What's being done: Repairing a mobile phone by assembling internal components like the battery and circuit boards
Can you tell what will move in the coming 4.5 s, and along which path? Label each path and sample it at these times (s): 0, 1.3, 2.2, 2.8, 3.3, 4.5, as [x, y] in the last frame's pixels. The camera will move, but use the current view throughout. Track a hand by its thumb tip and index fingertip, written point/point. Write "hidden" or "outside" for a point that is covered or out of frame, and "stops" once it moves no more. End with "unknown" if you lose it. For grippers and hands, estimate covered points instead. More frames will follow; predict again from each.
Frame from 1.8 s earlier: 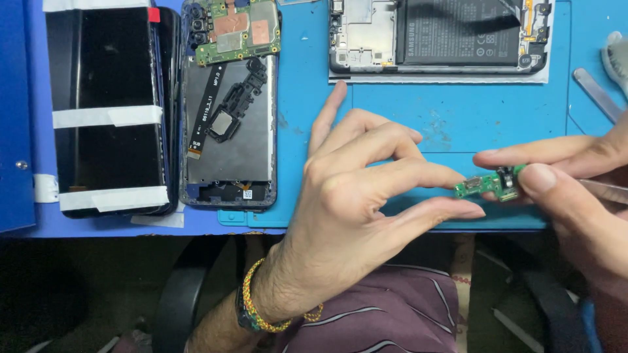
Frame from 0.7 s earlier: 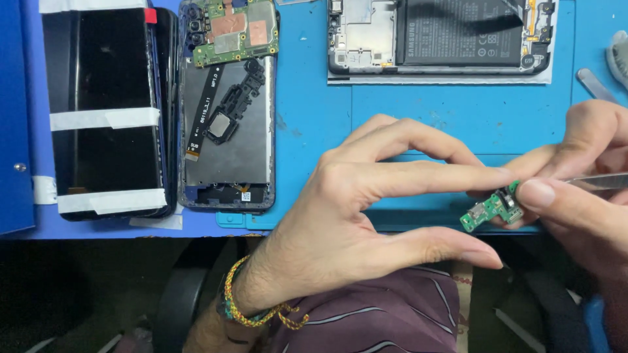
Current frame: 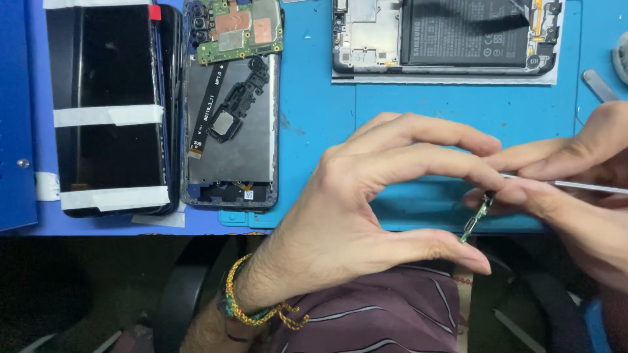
small green charging-port circuit board: [477, 217] [445, 165] [450, 169] hidden hidden hidden
metal tweezers: [579, 185] [567, 195] [503, 197] [497, 192] [486, 194] [486, 192]
left hand: [490, 268]/[499, 186] [468, 170]/[455, 130] [436, 137]/[438, 142] [418, 138]/[444, 137] [440, 146]/[442, 139] [426, 141]/[437, 140]
right hand: [510, 183]/[539, 181] [538, 186]/[546, 186] [516, 208]/[539, 205] [504, 201]/[531, 200] [495, 203]/[510, 197] [498, 198]/[514, 207]

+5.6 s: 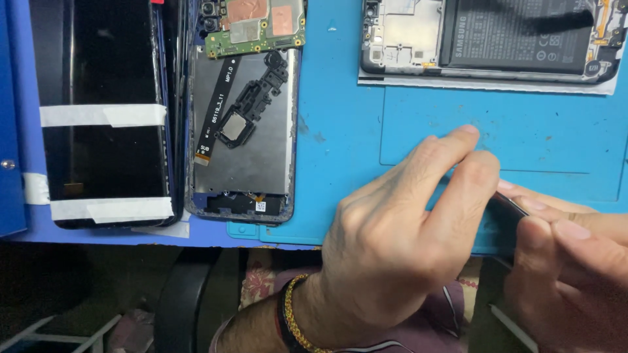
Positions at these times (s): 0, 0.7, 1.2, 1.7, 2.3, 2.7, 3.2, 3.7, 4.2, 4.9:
small green charging-port circuit board: hidden hidden hidden hidden hidden hidden [480, 214] [496, 215] hidden hidden
metal tweezers: [525, 213] [528, 215] [525, 213] [525, 210] [559, 212] [564, 209] [555, 235] [556, 244] [541, 240] [539, 227]
left hand: [447, 156]/[477, 180] [448, 156]/[480, 178] [453, 154]/[479, 175] [451, 155]/[478, 176] [465, 159]/[478, 195] [419, 179]/[477, 180] [482, 208]/[482, 200] [453, 188]/[485, 212] [455, 194]/[491, 208] [459, 187]/[500, 207]
right hand: [537, 226]/[568, 231] [536, 228]/[571, 233] [537, 223]/[566, 235] [536, 219]/[571, 229] [584, 221]/[607, 226] [547, 211]/[572, 214] [547, 234]/[556, 228] [550, 251]/[586, 255] [535, 243]/[563, 256] [534, 222]/[528, 218]

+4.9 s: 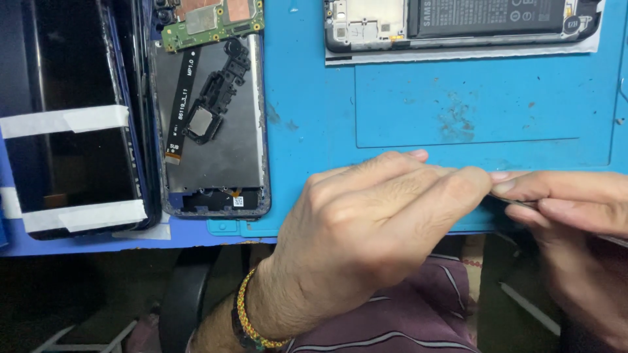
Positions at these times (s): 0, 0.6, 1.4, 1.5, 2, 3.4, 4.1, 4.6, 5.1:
left hand: [433, 169]/[476, 187] [438, 170]/[476, 188] [441, 186]/[470, 201] [457, 199]/[471, 201] [457, 215]/[471, 196] [446, 181]/[474, 188] [449, 187]/[472, 187] [436, 182]/[472, 194] [434, 180]/[472, 195]
right hand: [526, 199]/[520, 195] [518, 221]/[509, 210] [522, 209]/[532, 224] [516, 199]/[518, 225] [519, 218]/[535, 218] [516, 191]/[503, 196] [516, 192]/[509, 212] [517, 193]/[505, 199] [514, 191]/[503, 208]

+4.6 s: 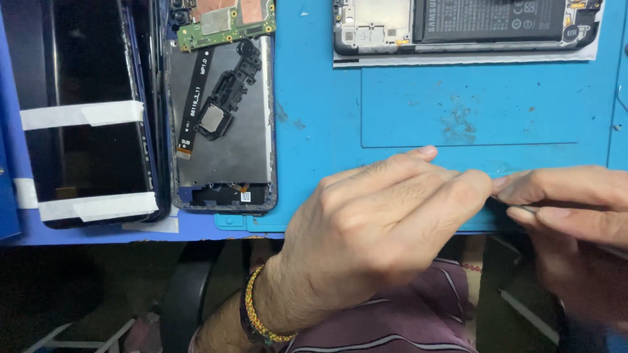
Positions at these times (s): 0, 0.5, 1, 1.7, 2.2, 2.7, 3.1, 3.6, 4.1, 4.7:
small green charging-port circuit board: hidden hidden hidden hidden hidden hidden hidden [478, 152] [480, 184] [489, 172]
metal tweezers: [530, 209] [530, 210] [533, 207] [536, 208] [530, 208] [534, 208] [535, 208] [569, 179] [574, 171] [583, 212]
left hand: [444, 178]/[479, 191] [442, 176]/[478, 192] [445, 177]/[477, 191] [449, 179]/[478, 193] [448, 180]/[478, 195] [451, 185]/[480, 197] [455, 188]/[485, 198] [475, 187]/[498, 170] [467, 169]/[474, 139] [459, 171]/[468, 180]
right hand: [520, 195]/[508, 201] [517, 192]/[506, 209] [524, 195]/[513, 207] [524, 197]/[518, 207] [521, 194]/[510, 207] [524, 204]/[537, 225] [525, 208]/[543, 224] [565, 173]/[554, 175] [559, 165]/[517, 164] [534, 191]/[560, 204]

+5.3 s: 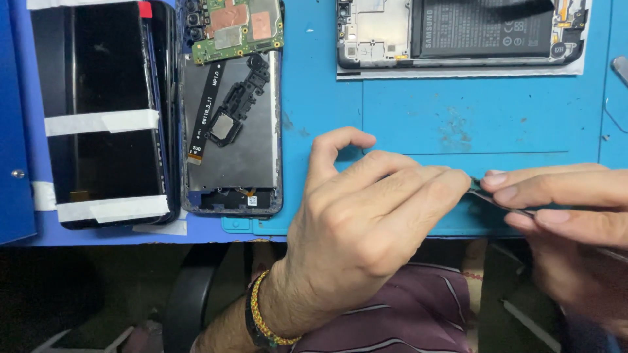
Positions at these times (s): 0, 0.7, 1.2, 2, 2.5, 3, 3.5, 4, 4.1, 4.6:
metal tweezers: [535, 214] [526, 213] [520, 209] [529, 202] [525, 202] [527, 201] [527, 203] [532, 207] [538, 210] [538, 210]
left hand: [433, 171]/[452, 188] [428, 163]/[445, 186] [427, 165]/[445, 179] [420, 172]/[447, 178] [415, 169]/[446, 183] [431, 171]/[446, 185] [434, 171]/[440, 187] [449, 177]/[442, 189] stops
right hand: [523, 205]/[538, 227] [518, 200]/[527, 227] [508, 205]/[528, 218] [510, 193]/[507, 201] [504, 195]/[498, 195] [503, 194]/[497, 194] [507, 193]/[499, 196] [510, 199]/[501, 196] [516, 200]/[505, 196] [516, 201]/[505, 196]

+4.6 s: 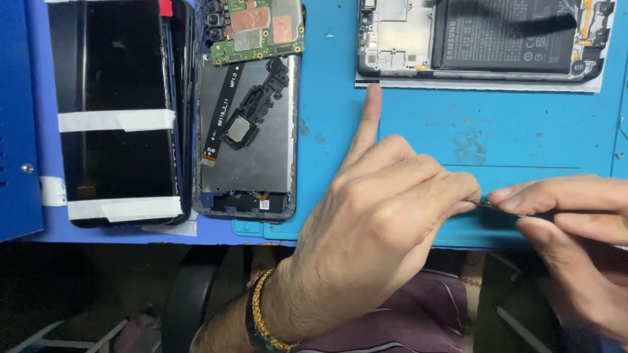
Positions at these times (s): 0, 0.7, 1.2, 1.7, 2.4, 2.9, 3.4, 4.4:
left hand: [469, 188]/[464, 196] [478, 202]/[472, 194] [476, 196]/[473, 194] [470, 193]/[470, 193] [475, 198]/[473, 194] [474, 200]/[472, 194] [473, 195]/[471, 196] [470, 195]/[471, 196]
right hand: [527, 213]/[516, 207] [537, 217]/[530, 207] [542, 217]/[537, 210] [526, 215]/[523, 213] [529, 212]/[521, 206] [539, 219]/[526, 208] stops

